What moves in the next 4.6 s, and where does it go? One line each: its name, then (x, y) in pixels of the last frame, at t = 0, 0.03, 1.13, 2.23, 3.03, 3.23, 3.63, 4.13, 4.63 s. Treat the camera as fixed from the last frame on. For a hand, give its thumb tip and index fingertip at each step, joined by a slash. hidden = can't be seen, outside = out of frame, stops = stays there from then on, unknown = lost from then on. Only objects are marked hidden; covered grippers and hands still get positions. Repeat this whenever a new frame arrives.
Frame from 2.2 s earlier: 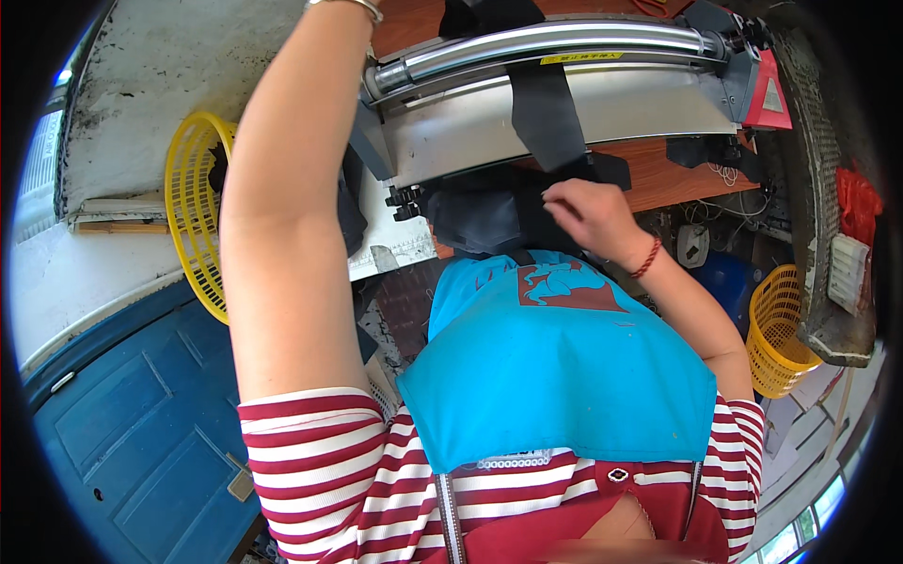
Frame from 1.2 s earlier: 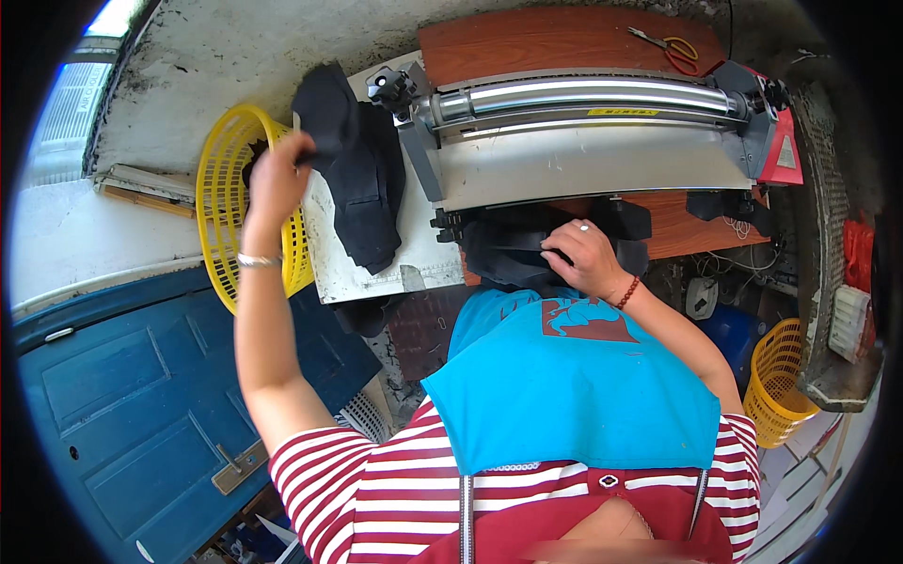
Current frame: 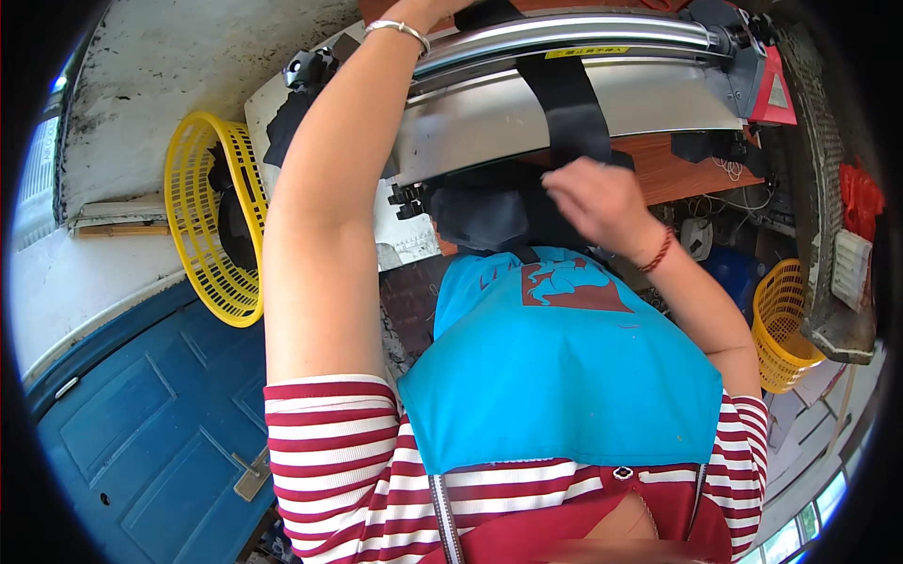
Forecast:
black fabric piece: (567, 102) (573, 97) (402, 32) (461, 12) hidden hidden hidden hidden hidden
black fabric piece: hidden hidden (541, 175) (544, 10) hidden hidden hidden hidden hidden
black fabric piece: hidden hidden hidden hidden (561, 139) (565, 127) (564, 97) outside (494, 3)
black fabric piece: hidden hidden hidden hidden hidden hidden hidden (518, 192) (498, 206)
left hand: outside outside (497, 19)/(485, 25) outside (516, 21)/(489, 36) (512, 20)/(487, 34) outside outside outside
right hand: (560, 180)/(559, 165) (550, 194)/(549, 177) (563, 175)/(554, 165) (521, 228)/(512, 202) (562, 109)/(566, 101) (574, 106)/(579, 97) (523, 203)/(528, 188) (547, 184)/(550, 177) (510, 205)/(510, 199)

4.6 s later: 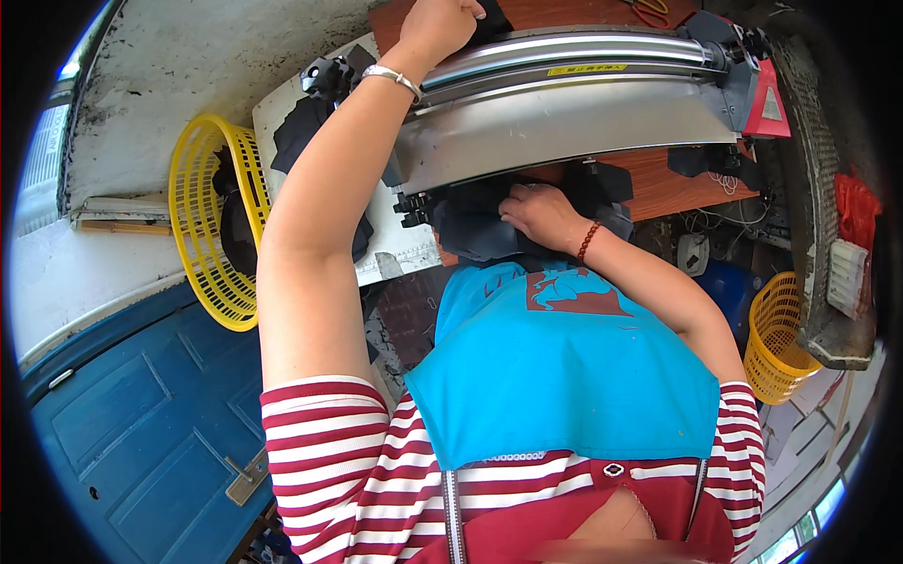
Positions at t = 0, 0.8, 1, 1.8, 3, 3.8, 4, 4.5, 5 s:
black fabric piece: (494, 219) (555, 159) (553, 134) (504, 18) hidden hidden hidden hidden hidden
black fabric piece: hidden hidden hidden (462, 229) (559, 110) outside hidden hidden hidden
black fabric piece: hidden hidden hidden hidden hidden (559, 149) (560, 132) (565, 99) (425, 4)
left hand: (457, 13)/(472, 17) (503, 38)/(472, 57) (504, 33)/(474, 52) outside outside outside (501, 45)/(481, 46) outside outside
right hand: (505, 217)/(505, 211) (568, 133)/(565, 126) (562, 105)/(561, 99) (475, 234)/(476, 221) (524, 226)/(523, 211) (567, 130)/(562, 121) (561, 101)/(562, 94) (534, 220)/(532, 204) (506, 222)/(505, 213)

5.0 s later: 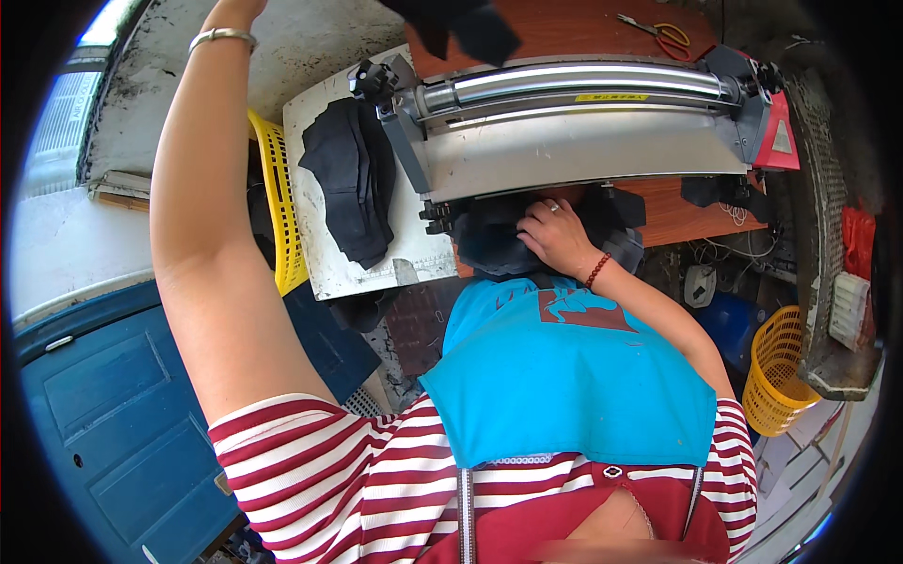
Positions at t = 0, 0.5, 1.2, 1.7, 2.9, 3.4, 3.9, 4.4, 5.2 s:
black fabric piece: (459, 21) (342, 178) hidden hidden hidden hidden hidden hidden hidden
black fabric piece: (505, 233) (509, 231) (576, 159) (580, 128) hidden hidden hidden hidden hidden
black fabric piece: hidden hidden hidden hidden (584, 138) (559, 48) (385, 10) hidden hidden
black fabric piece: hidden hidden hidden hidden hidden hidden (510, 230) (575, 161) (549, 48)
left hand: outside (313, 222)/(318, 208) (535, 60)/(512, 68) outside (489, 35)/(479, 38) outside outside (537, 61)/(508, 71) outside
right hand: (521, 239)/(521, 230) (536, 242)/(536, 234) (583, 131)/(580, 124) (533, 240)/(533, 225) (583, 156)/(590, 148) (508, 241)/(507, 224) (531, 227)/(532, 218) (573, 120)/(576, 114) (526, 254)/(528, 238)

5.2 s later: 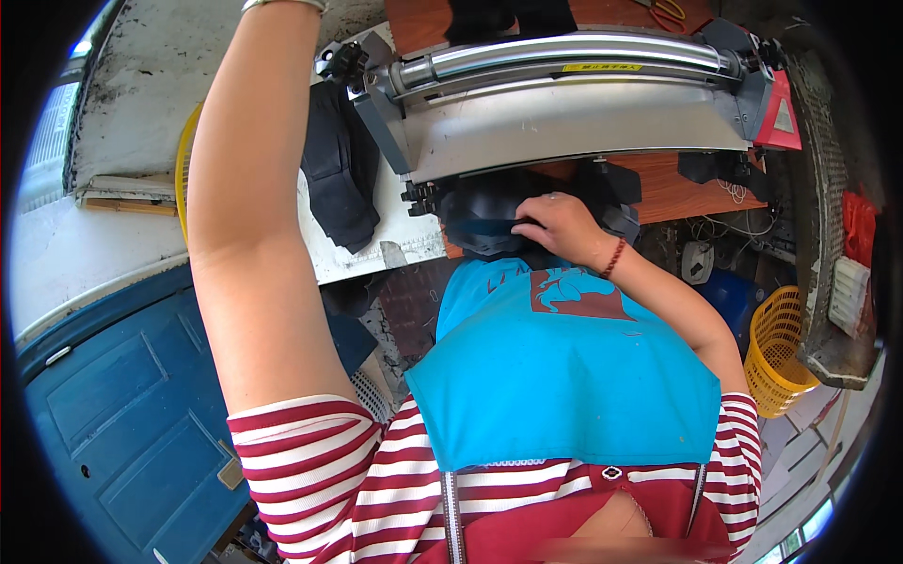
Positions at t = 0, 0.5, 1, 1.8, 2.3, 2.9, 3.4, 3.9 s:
black fabric piece: (543, 17) outside hidden hidden hidden hidden hidden hidden
black fabric piece: (497, 223) (562, 145) (587, 113) outside hidden hidden hidden hidden
black fabric piece: hidden hidden hidden (502, 210) (570, 163) (580, 106) (551, 9) outside
black fabric piece: hidden hidden hidden hidden hidden hidden (491, 211) (561, 153)
left hand: outside (500, 23)/(488, 24) outside/(473, 7) outside (514, 13)/(492, 22) outside outside outside
right hand: (520, 232)/(522, 215) (564, 120)/(564, 104) (589, 169)/(595, 158) (524, 208)/(530, 199) (581, 151)/(583, 134) (555, 176)/(562, 168) (504, 216)/(504, 202) (571, 134)/(565, 128)

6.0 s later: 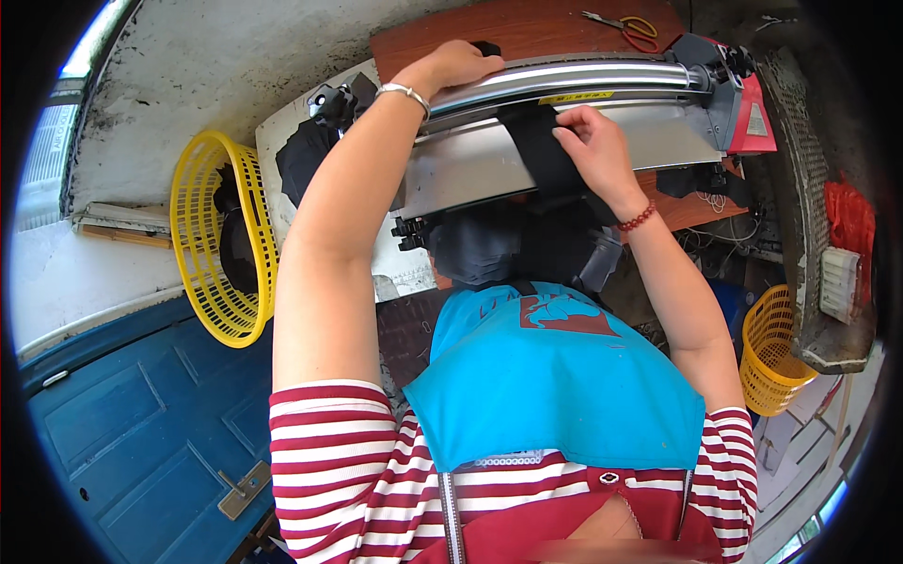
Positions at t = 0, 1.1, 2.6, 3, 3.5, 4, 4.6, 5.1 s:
black fabric piece: (547, 158) (252, 30) hidden hidden hidden hidden hidden hidden
black fabric piece: hidden (485, 236) (545, 136) (542, 115) (513, 85) (490, 63) (458, 57) hidden
black fabric piece: hidden hidden hidden hidden (535, 193) (549, 157) (526, 54) (383, 41)
left hand: (498, 68)/(482, 75) (198, 6)/outside (468, 42)/(467, 39) outside outside (475, 64)/(467, 73) outside outside
right hand: (553, 131)/(556, 122) (512, 232)/(512, 213) (553, 186)/(554, 175) (504, 230)/(509, 217) (559, 187)/(556, 171) (563, 141)/(566, 132) (501, 237)/(500, 217) (496, 239)/(498, 221)

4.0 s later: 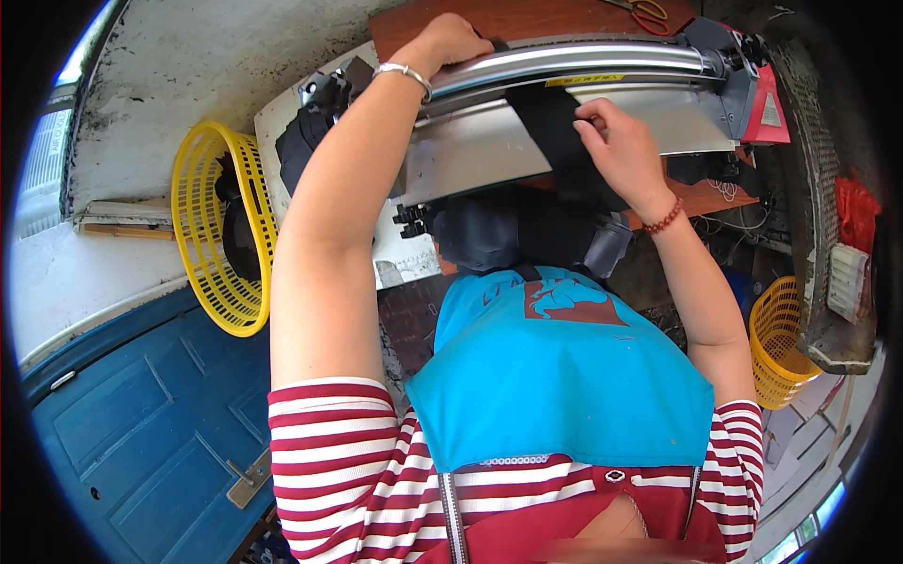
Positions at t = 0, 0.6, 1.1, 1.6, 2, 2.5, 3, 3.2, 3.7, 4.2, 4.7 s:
black fabric piece: (498, 45) (464, 39) hidden hidden hidden hidden hidden hidden hidden hidden hidden
black fabric piece: (560, 144) (536, 36) (384, 24) hidden hidden hidden hidden hidden hidden hidden hidden
black fabric piece: hidden hidden (486, 231) (538, 191) (555, 149) (554, 112) (474, 12) (387, 32) hidden hidden hidden
black fabric piece: hidden hidden hidden hidden hidden hidden (538, 192) (548, 153) (558, 127) (497, 39) hidden
black fabric piece: hidden hidden hidden hidden hidden hidden hidden hidden hidden (475, 232) (550, 164)
left hand: (482, 46)/(474, 55) outside outside (494, 45)/(470, 60) (512, 41)/(485, 59) outside outside (493, 34)/(476, 34) outside outside (472, 9)/(473, 2)
right hand: (574, 127)/(577, 118) (509, 223)/(509, 202) (504, 225)/(506, 207) (556, 182)/(558, 172) (564, 123)/(570, 112) (503, 225)/(504, 210) (559, 183)/(556, 166) (563, 131)/(559, 121) (532, 224)/(531, 210) (493, 234)/(496, 223) (561, 147)/(566, 142)

